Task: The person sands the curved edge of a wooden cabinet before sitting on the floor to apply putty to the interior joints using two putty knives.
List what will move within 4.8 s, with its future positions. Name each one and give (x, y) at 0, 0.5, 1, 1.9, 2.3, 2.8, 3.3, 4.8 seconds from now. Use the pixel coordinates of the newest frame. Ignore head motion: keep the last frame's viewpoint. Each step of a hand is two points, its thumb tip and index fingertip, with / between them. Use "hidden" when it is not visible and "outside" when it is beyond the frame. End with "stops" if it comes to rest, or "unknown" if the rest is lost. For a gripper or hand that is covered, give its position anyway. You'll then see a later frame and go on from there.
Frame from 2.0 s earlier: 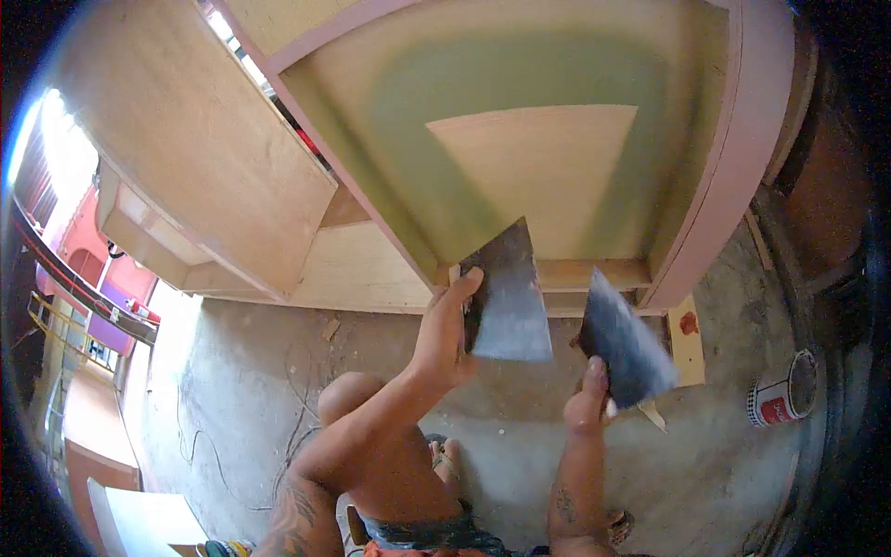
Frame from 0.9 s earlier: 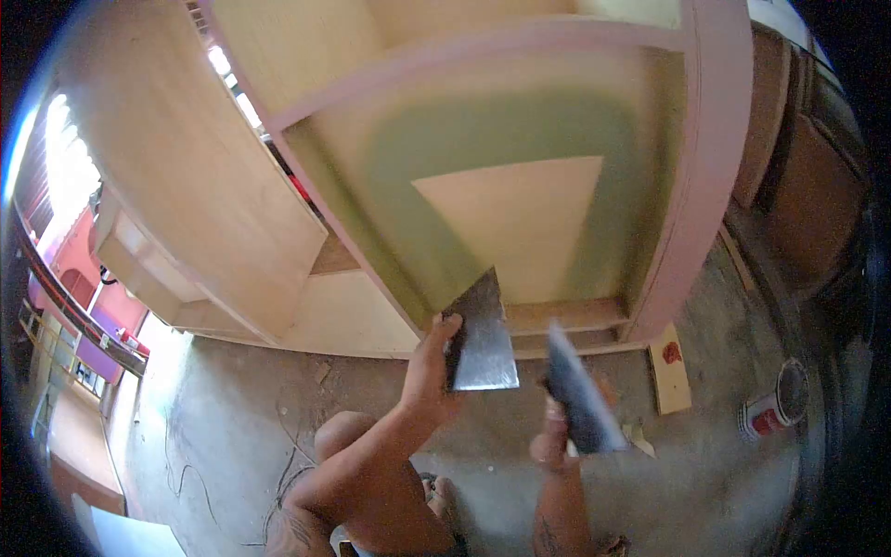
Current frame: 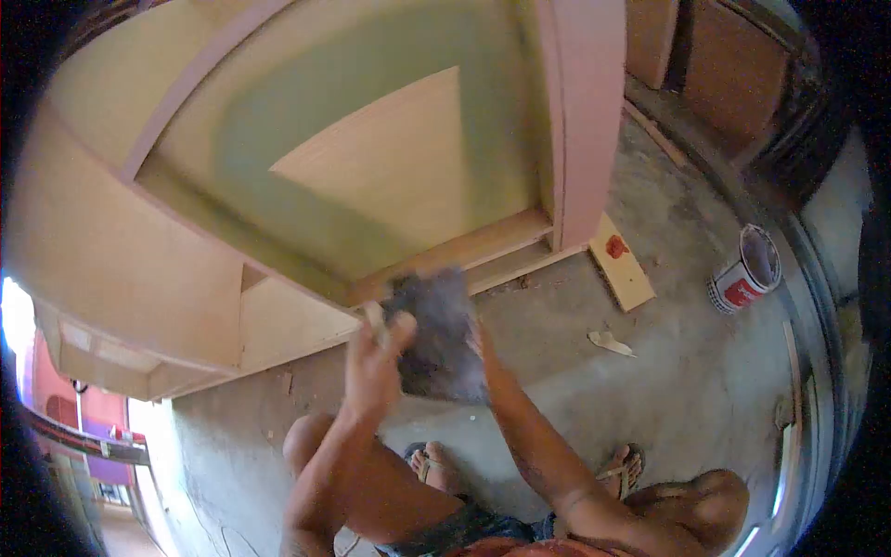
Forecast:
metal putty knife with wooden grip: (434, 334) (433, 325) (408, 291) (430, 312) (412, 366) (423, 315) (347, 268) (433, 304)
dark metal putty knife with wooden grip: hidden hidden hidden (402, 365) (479, 301) (415, 374) (446, 315) (583, 260)
left hand: (404, 319)/(407, 312) (400, 306)/(402, 298) (367, 283)/(378, 279) (433, 320)/(447, 332) (409, 323)/(434, 334) (391, 359)/(407, 367) (297, 298)/(298, 283) (387, 290)/(404, 274)
right hand: (407, 332)/(404, 300) (465, 312)/(437, 329) (449, 335)/(454, 322) (416, 370)/(412, 346) (489, 307)/(475, 281) (432, 391)/(422, 365) (459, 323)/(457, 315) (548, 311)/(545, 300)

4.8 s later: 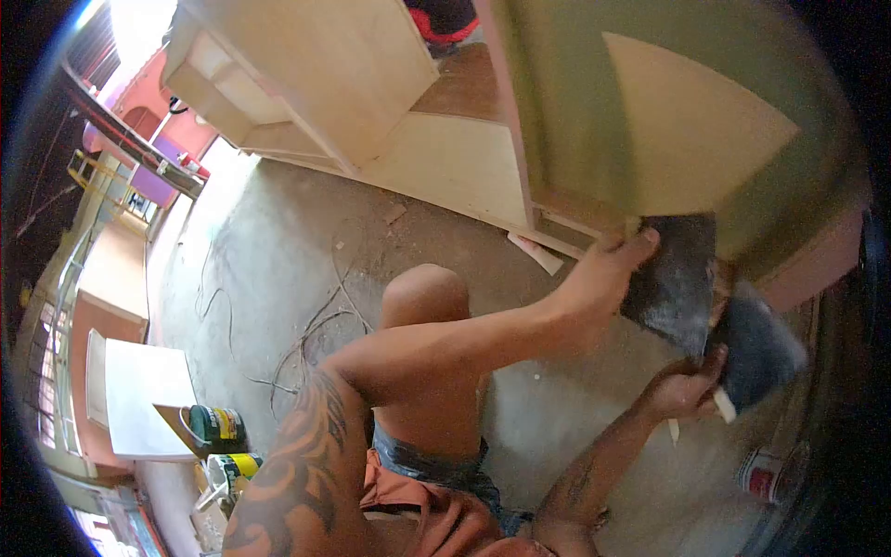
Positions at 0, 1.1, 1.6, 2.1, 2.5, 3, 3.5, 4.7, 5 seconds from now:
metal putty knife with wooden grip: (674, 278) (669, 265) (648, 273) (642, 217) (644, 273) (648, 288) (649, 311) (634, 314) (646, 239)
dark metal putty knife with wooden grip: (755, 348) (692, 300) (687, 299) (663, 316) (697, 297) (725, 340) (710, 305) (750, 339) (718, 335)
left hand: (656, 232)/(663, 230) (657, 220)/(649, 221) (648, 237)/(648, 233) (629, 236)/(629, 225) (643, 276)/(644, 249) (651, 242)/(641, 228) (645, 272)/(657, 309) (618, 295)/(607, 259) (643, 210)/(642, 200)
right hand: (704, 359)/(705, 348) (653, 314)/(666, 301) (654, 318)/(691, 295) (650, 321)/(699, 284) (705, 315)/(688, 295) (718, 343)/(703, 318) (719, 328)/(700, 306) (752, 341)/(743, 330) (704, 350)/(715, 317)

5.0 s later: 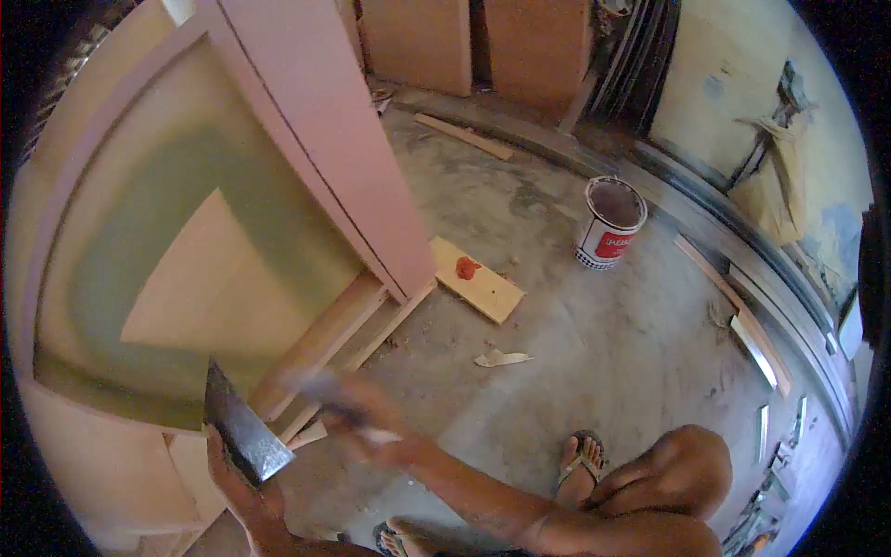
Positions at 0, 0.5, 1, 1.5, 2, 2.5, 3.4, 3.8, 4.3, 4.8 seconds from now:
metal putty knife with wooden grip: (242, 427) (204, 407) (269, 412) (313, 436) (220, 407) (286, 430) (289, 437) (257, 408) (239, 400) (301, 463)
dark metal putty knife with wooden grip: (331, 397) (299, 399) (374, 366) (363, 341) (336, 370) (471, 265) (376, 381) (340, 424) (381, 413) (365, 364)
left hand: (209, 436)/(219, 411) (179, 441)/(174, 426) (227, 414)/(249, 401) (273, 420)/(298, 413) (202, 424)/(216, 411) (256, 428)/(266, 408) (240, 428)/(263, 410) (236, 415)/(255, 410) (211, 417)/(227, 407) (286, 451)/(277, 428)
right hand: (334, 422)/(314, 395) (310, 402)/(302, 401) (351, 399)/(347, 380) (380, 343)/(364, 340) (340, 369)/(349, 358) (449, 310)/(467, 274) (375, 372)/(384, 341) (345, 436)/(335, 385) (382, 422)/(374, 387) (367, 366)/(385, 349)

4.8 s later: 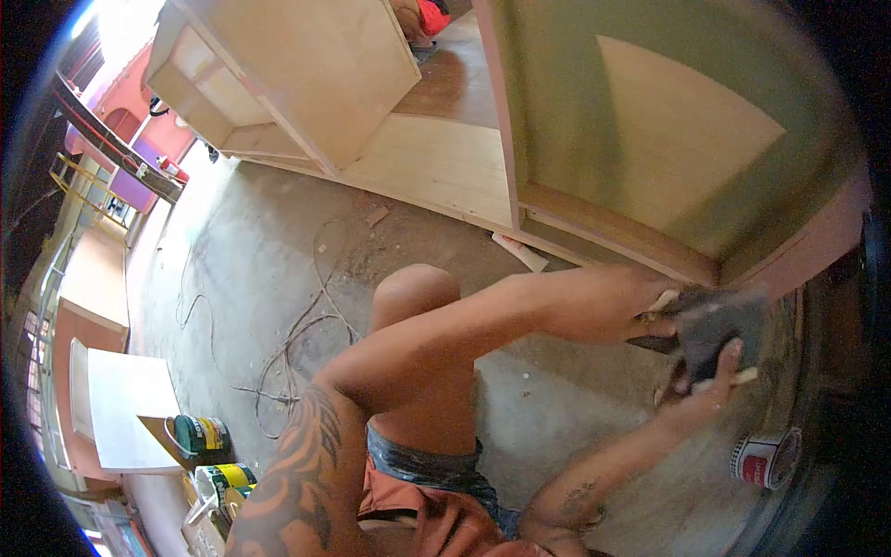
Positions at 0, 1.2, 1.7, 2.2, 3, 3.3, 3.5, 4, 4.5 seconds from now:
metal putty knife with wooden grip: (657, 327) (690, 267) (690, 217) (677, 195) (674, 241) (661, 246) (653, 235) (661, 242) (673, 281)
dark metal putty knife with wooden grip: (721, 334) hidden (816, 292) (802, 322) (760, 350) (742, 361) (708, 282) (695, 288) (707, 275)
left hand: (678, 313)/(678, 286) (672, 220)/(685, 227) (660, 170)/(690, 191) (656, 162)/(677, 199) (666, 193)/(672, 226) (650, 200)/(649, 211) (636, 197)/(638, 202) (649, 207)/(643, 208) (668, 238)/(661, 245)
right hand: (735, 344)/(730, 344) (683, 333)/(693, 321) (761, 308)/(773, 307) (747, 317)/(760, 318) (672, 324)/(690, 314) (651, 335)/(678, 314) (678, 312)/(686, 291) (686, 300)/(706, 269) (693, 285)/(687, 274)

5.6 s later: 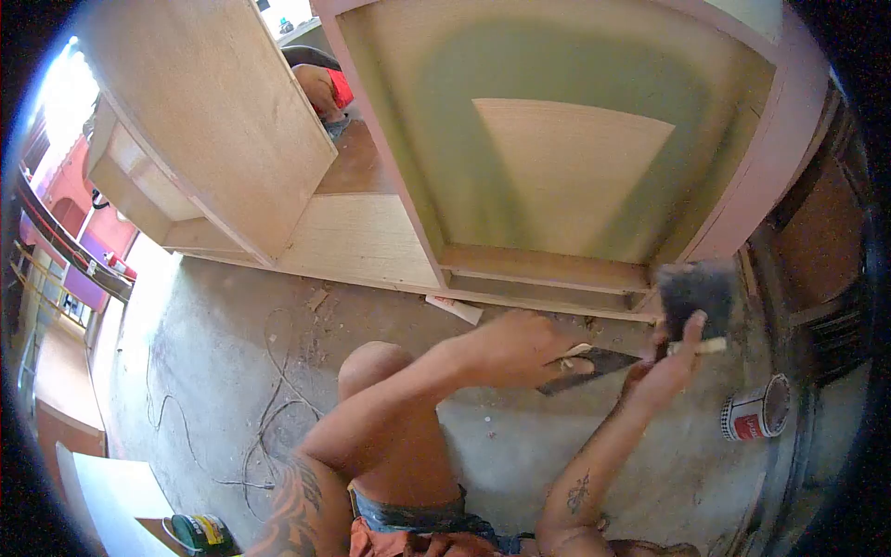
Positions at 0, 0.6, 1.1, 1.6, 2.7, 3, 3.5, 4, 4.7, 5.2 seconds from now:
metal putty knife with wooden grip: (592, 368) (571, 276) (557, 246) (599, 340) (578, 301) (600, 276) (662, 268) (651, 332) (588, 428) (605, 421)
dark metal putty knife with wooden grip: (695, 304) (688, 313) (659, 299) (725, 310) (644, 290) (713, 344) (670, 314) (677, 348) (612, 434) (628, 427)
left hand: (583, 361)/(567, 343) (540, 247)/(546, 261) (527, 234)/(538, 250) (583, 310)/(575, 316) (559, 274)/(584, 286) (566, 250)/(578, 265) (663, 286)/(638, 286) (641, 250)/(636, 249) unknown
right hand: (686, 316)/(679, 317) (642, 323)/(647, 313) (679, 329)/(663, 315) (711, 316)/(706, 319) (653, 307)/(637, 304) (695, 386)/(683, 366) (678, 329)/(674, 320) (697, 353)/(684, 352) (622, 438)/(614, 450) unknown

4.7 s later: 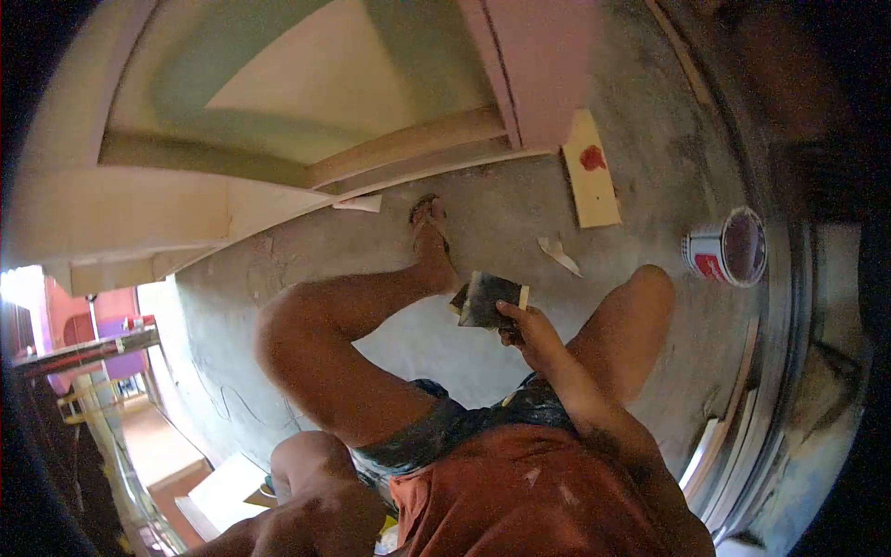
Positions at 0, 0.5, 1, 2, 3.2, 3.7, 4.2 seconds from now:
metal putty knife with wooden grip: (461, 299) (478, 289) (496, 278) (515, 267) hidden hidden (527, 267)
dark metal putty knife with wooden grip: (493, 301) (511, 291) (529, 280) (548, 274) hidden hidden (558, 276)

